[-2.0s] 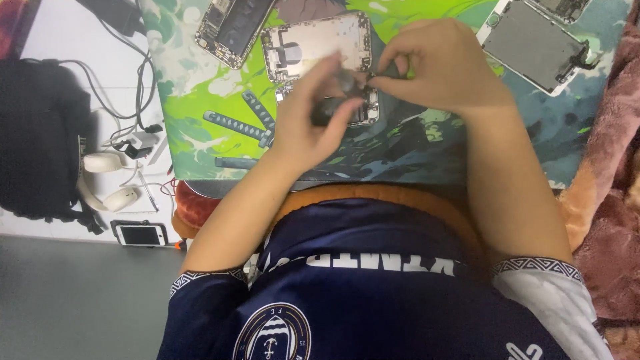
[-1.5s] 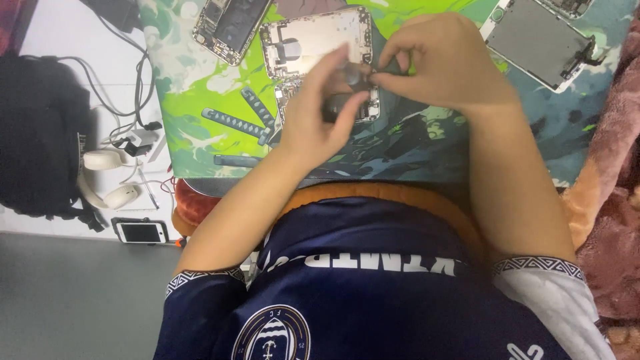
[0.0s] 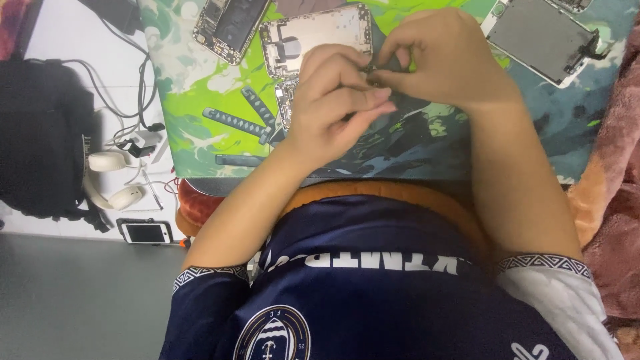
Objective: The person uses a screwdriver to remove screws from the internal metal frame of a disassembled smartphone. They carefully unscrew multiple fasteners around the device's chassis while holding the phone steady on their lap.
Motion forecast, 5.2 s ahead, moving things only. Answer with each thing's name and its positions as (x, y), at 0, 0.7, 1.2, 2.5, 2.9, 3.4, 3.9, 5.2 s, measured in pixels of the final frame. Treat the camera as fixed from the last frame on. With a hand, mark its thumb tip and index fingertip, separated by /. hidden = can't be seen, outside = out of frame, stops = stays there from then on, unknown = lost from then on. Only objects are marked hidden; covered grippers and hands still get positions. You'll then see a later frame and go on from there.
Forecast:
gray precision screwdriver: hidden hidden hidden (303, 22) (302, 22) (298, 27) (298, 27) (349, 96)
left hand: (394, 107)/(384, 102) (376, 96)/(391, 99) (401, 114)/(388, 100) (313, 35)/outside (309, 35)/outside (316, 36)/(256, 0) (318, 38)/(256, 1) (365, 111)/(357, 79)
right hand: (369, 76)/(382, 72) (364, 76)/(413, 70) (368, 79)/(387, 72) (368, 68)/(385, 70) (371, 62)/(383, 68) (352, 59)/(358, 65) (357, 55)/(359, 67) (373, 78)/(391, 69)

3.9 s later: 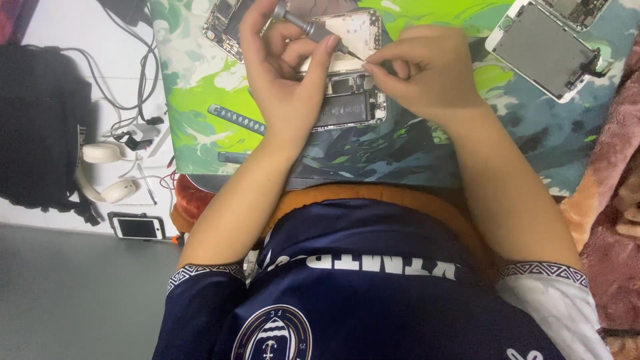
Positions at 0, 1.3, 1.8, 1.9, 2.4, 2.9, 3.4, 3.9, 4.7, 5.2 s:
gray precision screwdriver: (313, 30) (360, 100) (367, 103) (370, 107) (370, 103) (370, 100) (369, 96) (355, 66) (373, 74) hidden
left hand: (332, 41)/(274, 1) (374, 115)/(369, 84) (378, 117)/(377, 88) (380, 120)/(380, 96) (388, 124)/(393, 124) (390, 138)/(386, 117) (373, 109)/(376, 75) (364, 82)/(348, 41) (378, 88)/(379, 51) (391, 93)/(410, 97)
right hand: (368, 60)/(370, 72) (381, 84)/(399, 76) (383, 80)/(399, 75) (387, 78)/(398, 74) (382, 80)/(403, 78) (386, 81)/(403, 74) (388, 79)/(400, 73) (385, 72)/(401, 76) (394, 71)/(402, 80) (399, 74)/(404, 76)

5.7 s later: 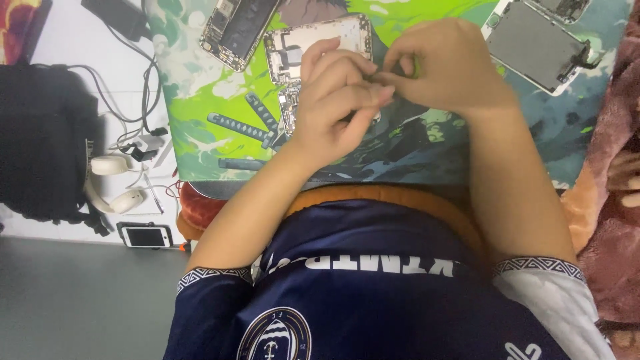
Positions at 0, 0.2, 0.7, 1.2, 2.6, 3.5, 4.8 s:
gray precision screwdriver: hidden hidden (313, 39) (322, 38) (326, 49) (318, 46) (320, 49)
left hand: (382, 92)/(387, 102) (386, 102)/(395, 78) (319, 51)/(300, 8) (326, 50)/(309, 9) (338, 64)/(308, 26) (334, 60)/(290, 23) (336, 62)/(294, 25)
right hand: (380, 75)/(391, 81) (390, 77)/(394, 78) (375, 76)/(387, 78) (369, 63)/(373, 71) (358, 67)/(359, 71) stops

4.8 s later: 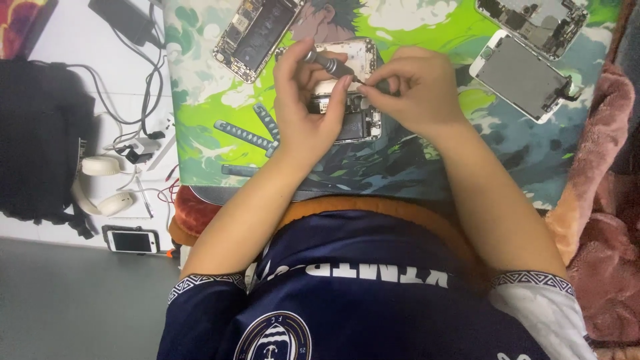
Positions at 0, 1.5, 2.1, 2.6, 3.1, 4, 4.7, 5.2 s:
gray precision screwdriver: (334, 66) (317, 58) (358, 121) (368, 126) hidden hidden hidden (335, 85)
left hand: (347, 78)/(312, 43) (331, 69)/(286, 30) (366, 133)/(364, 109) (374, 137)/(377, 116) (385, 131)/(396, 128) (387, 151)/(389, 142) (376, 133)/(388, 109) (350, 95)/(320, 57)
right hand: (361, 85)/(368, 88) (368, 89)/(374, 82) (373, 99)/(387, 97) (370, 101)/(385, 98) (371, 100)/(389, 100) (378, 94)/(387, 97) (377, 96)/(385, 97) (370, 100)/(384, 98)

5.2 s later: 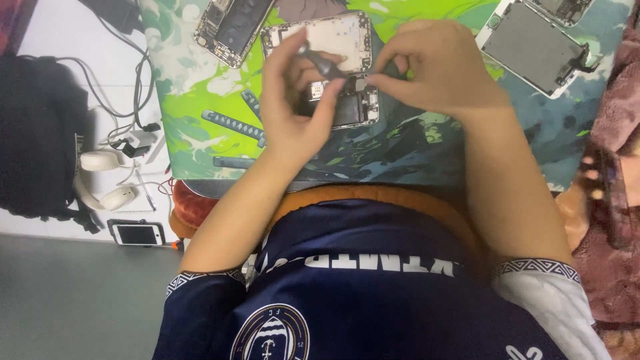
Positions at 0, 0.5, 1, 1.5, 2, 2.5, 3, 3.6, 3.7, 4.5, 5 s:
gray precision screwdriver: (324, 65) (293, 52) (299, 59) (300, 61) (302, 63) (304, 65) (290, 62) (299, 62) (298, 65) stops
left hand: (341, 76)/(304, 34) (305, 60)/(265, 20) (311, 72)/(287, 32) (303, 101)/(330, 80) (313, 98)/(323, 61) (311, 72)/(281, 40) (300, 70)/(272, 36) (308, 72)/(292, 38) (308, 75)/(292, 42) (306, 94)/(324, 64) (302, 74)/(277, 41)
right hand: (366, 80)/(381, 78) (370, 51)/(370, 60) (356, 80)/(360, 80) (353, 83)/(361, 82) (353, 83)/(361, 84) (345, 87)/(353, 85) (350, 70)/(355, 70) (354, 81)/(366, 78) (353, 80)/(363, 77) (346, 86)/(352, 84) (343, 88)/(347, 82)

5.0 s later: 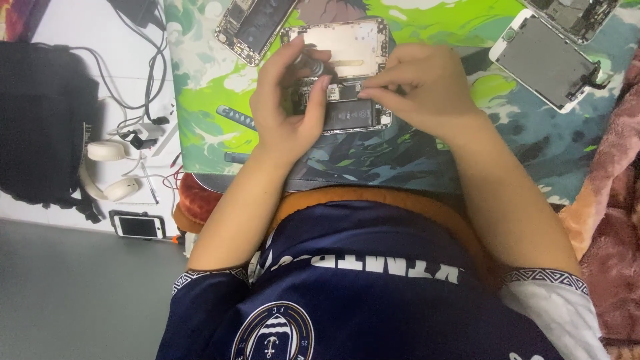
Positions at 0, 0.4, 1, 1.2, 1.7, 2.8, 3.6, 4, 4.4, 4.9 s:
gray precision screwdriver: (316, 68) (311, 69) (337, 83) (337, 83) (340, 84) (312, 73) (348, 69) (375, 76) (407, 85) hidden
left hand: (322, 76)/(302, 43) (321, 75)/(290, 48) (345, 91)/(324, 68) (345, 91)/(324, 68) (345, 92)/(328, 72) (332, 78)/(306, 52) (353, 79)/(345, 51) (345, 109)/(370, 89) (376, 104)/(384, 75) (385, 98)/(386, 112)
right hand: (359, 93)/(363, 86) (363, 82)/(362, 80) (360, 92)/(363, 89) (361, 92)/(363, 89) (361, 92)/(361, 89) (410, 40)/(410, 69) (375, 90)/(385, 87) (377, 86)/(385, 87) (398, 86)/(392, 86) (382, 86)/(384, 92)

